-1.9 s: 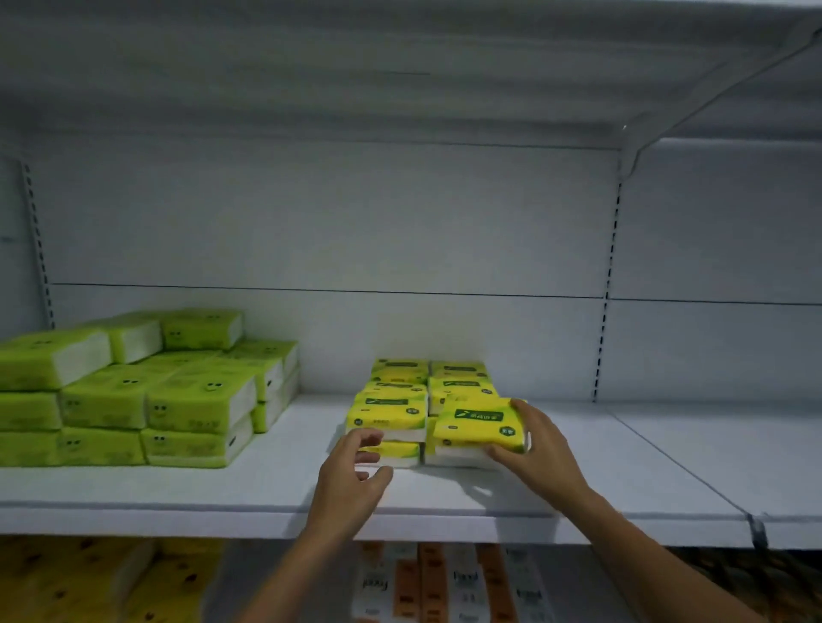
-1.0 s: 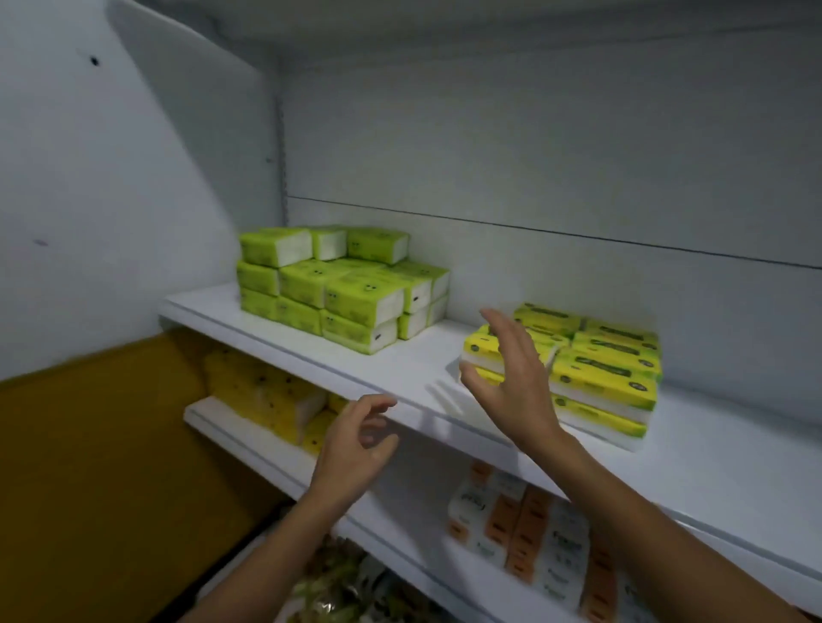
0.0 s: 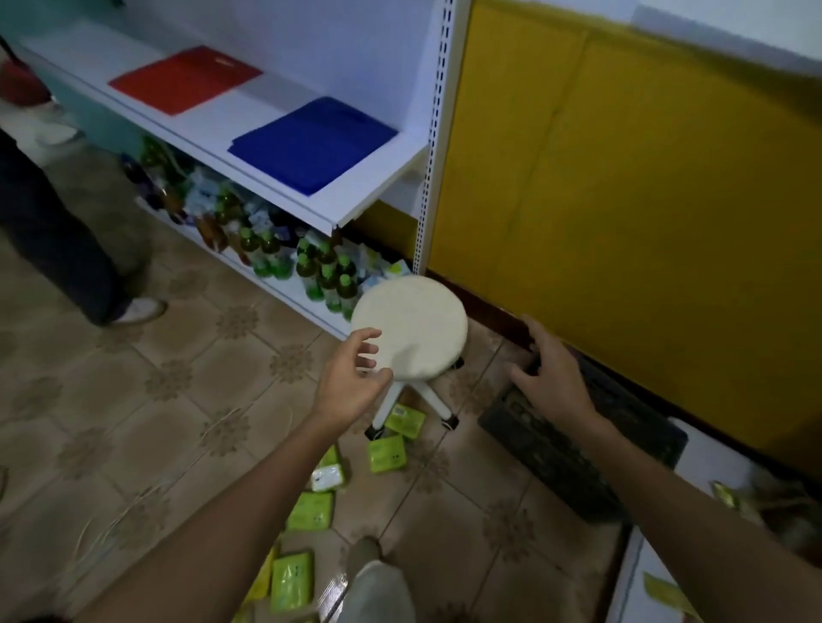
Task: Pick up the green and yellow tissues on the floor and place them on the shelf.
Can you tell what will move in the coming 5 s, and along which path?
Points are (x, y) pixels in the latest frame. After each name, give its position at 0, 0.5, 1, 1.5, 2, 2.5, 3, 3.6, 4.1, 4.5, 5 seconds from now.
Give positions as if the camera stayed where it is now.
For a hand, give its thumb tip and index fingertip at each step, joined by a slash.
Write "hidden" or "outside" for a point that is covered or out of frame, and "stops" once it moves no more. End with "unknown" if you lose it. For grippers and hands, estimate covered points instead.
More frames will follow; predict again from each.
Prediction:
green tissue pack: (406, 420) (406, 420) (402, 421) (445, 428) (658, 326) outside hidden hidden hidden hidden hidden
left hand: (392, 369)/(384, 337) (381, 432)/(377, 414) (394, 450)/(391, 432) (443, 440)/(432, 403) (643, 315)/(619, 267) outside unknown
right hand: (502, 363)/(525, 313) (424, 426)/(431, 414) (406, 439)/(413, 411) (455, 432)/(454, 430) (662, 354)/(747, 300) unknown

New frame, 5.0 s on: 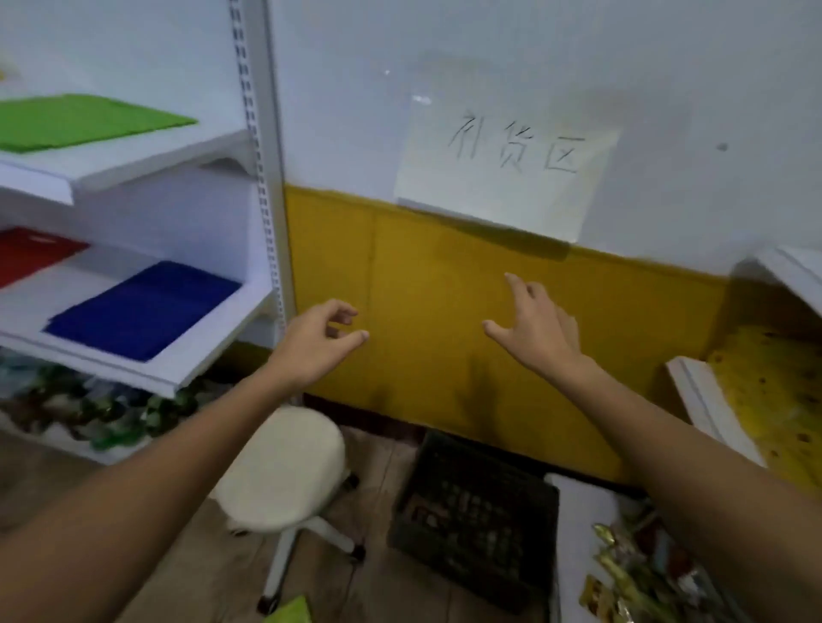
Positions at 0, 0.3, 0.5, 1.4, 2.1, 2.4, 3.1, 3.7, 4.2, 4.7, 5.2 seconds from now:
green tissue pack: (290, 611) (290, 611) (290, 611) (295, 613) (536, 365) (816, 281) outside stops
left hand: (367, 329)/(359, 312) (246, 424)/(238, 410) (239, 544)/(228, 531) outside/(275, 605) (503, 383)/(495, 344) (703, 316)/(692, 266) outside outside (790, 358)/(775, 322) (284, 408)/(273, 388) outside
right hand: (483, 316)/(509, 268) (329, 409)/(348, 375) (296, 529)/(297, 489) outside/(308, 585) (530, 409)/(568, 354) (788, 335)/outside outside outside outside (353, 373)/(371, 326) outside/(166, 589)

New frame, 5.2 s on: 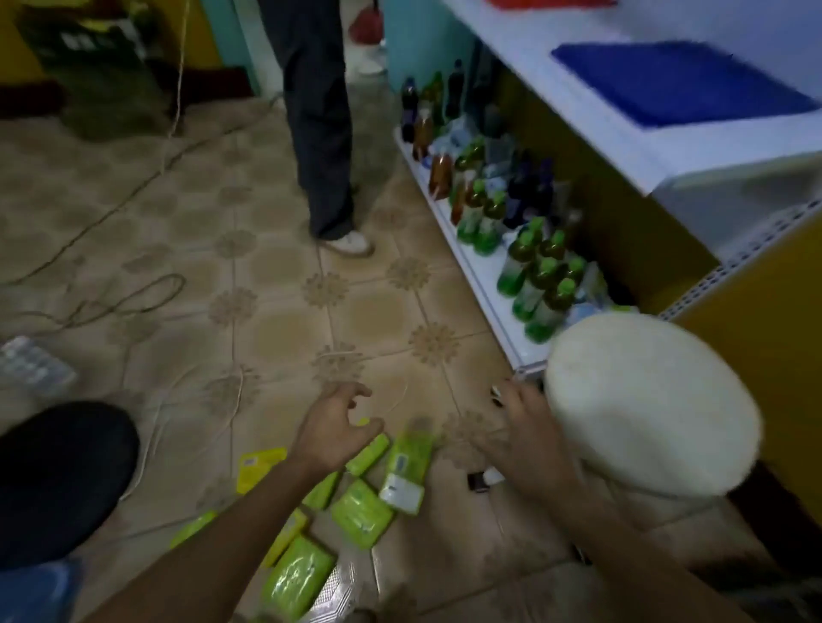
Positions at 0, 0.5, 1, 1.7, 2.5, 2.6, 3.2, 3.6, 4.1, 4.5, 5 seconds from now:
green tissue pack: (403, 491) (397, 496) (435, 411) hidden hidden hidden hidden hidden hidden hidden hidden
left hand: (384, 422)/(375, 396) (381, 504)/(375, 484) (417, 419)/(407, 388) unknown
right hand: (469, 424)/(489, 402) (400, 518)/(401, 468) (433, 436)/(440, 393) unknown

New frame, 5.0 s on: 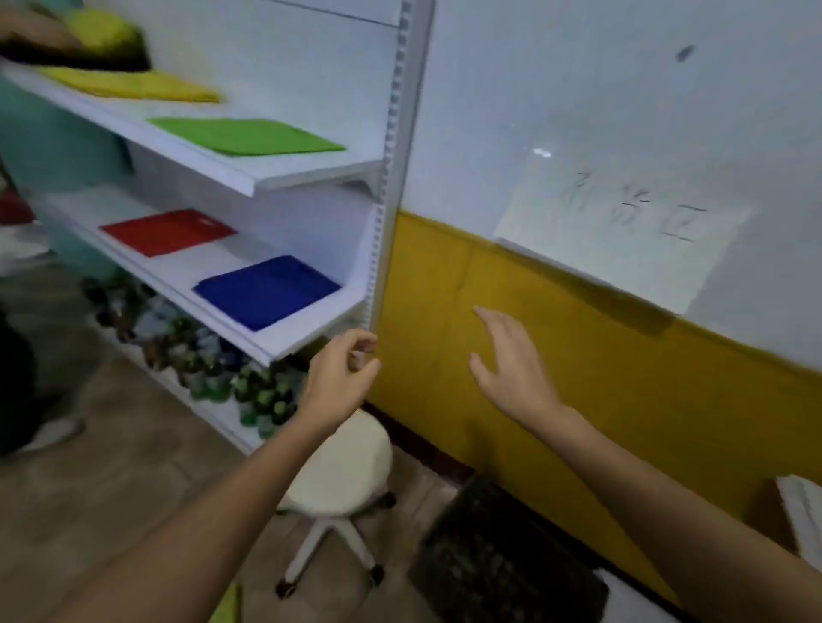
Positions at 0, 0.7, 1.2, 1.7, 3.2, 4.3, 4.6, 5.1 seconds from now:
green tissue pack: outside outside outside (185, 588) outside hidden hidden hidden
left hand: (375, 359)/(378, 341) outside outside (194, 610)/(161, 581) outside outside outside (101, 332)/(62, 291)
right hand: (472, 350)/(476, 301) (151, 583)/(148, 547) outside/(202, 589) (191, 597)/(192, 566) outside unknown

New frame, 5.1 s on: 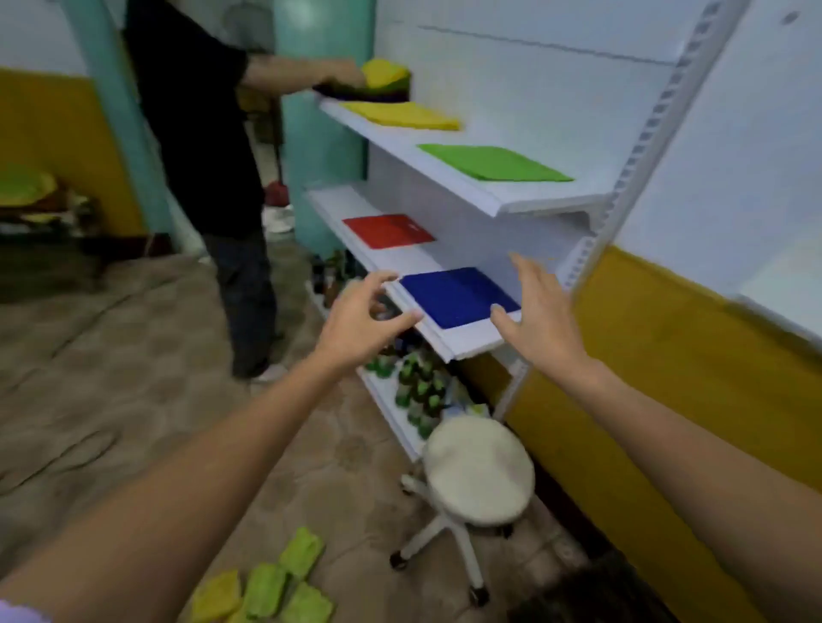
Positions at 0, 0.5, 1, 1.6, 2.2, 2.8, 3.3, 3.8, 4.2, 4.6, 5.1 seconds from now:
green tissue pack: (306, 606) (306, 606) (300, 621) (304, 562) (564, 319) hidden hidden hidden hidden hidden hidden
left hand: (423, 310)/(400, 274) (239, 533)/(215, 516) outside/(277, 610) (293, 586)/(284, 562) (550, 342)/(546, 296) unknown
right hand: (495, 304)/(510, 253) (272, 513)/(279, 473) outside (308, 582)/(314, 538) (568, 356)/(645, 309) unknown

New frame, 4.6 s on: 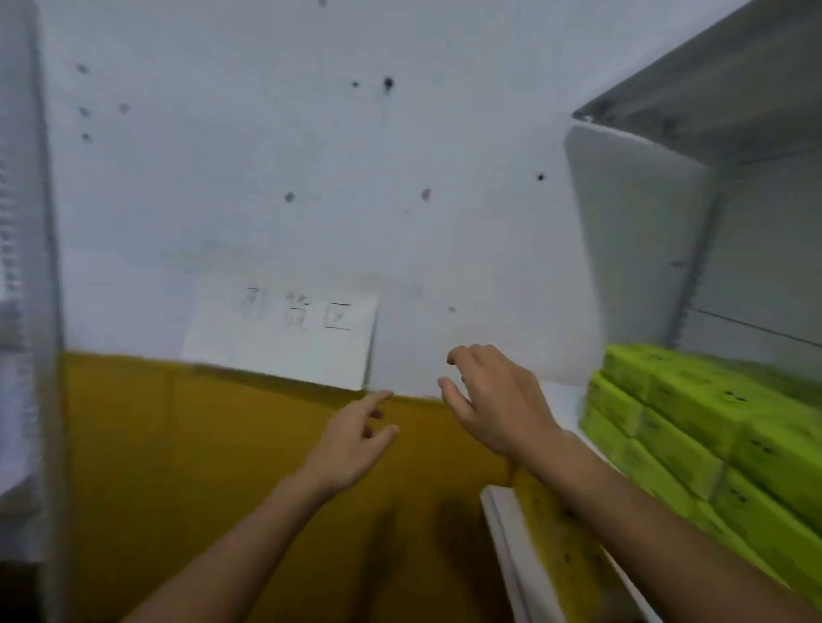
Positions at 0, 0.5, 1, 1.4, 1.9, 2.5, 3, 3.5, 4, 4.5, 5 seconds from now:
green tissue pack: outside outside outside outside outside outside (211, 327) outside outside (809, 305) (740, 340)
right hand: (441, 381)/(452, 378) outside unknown

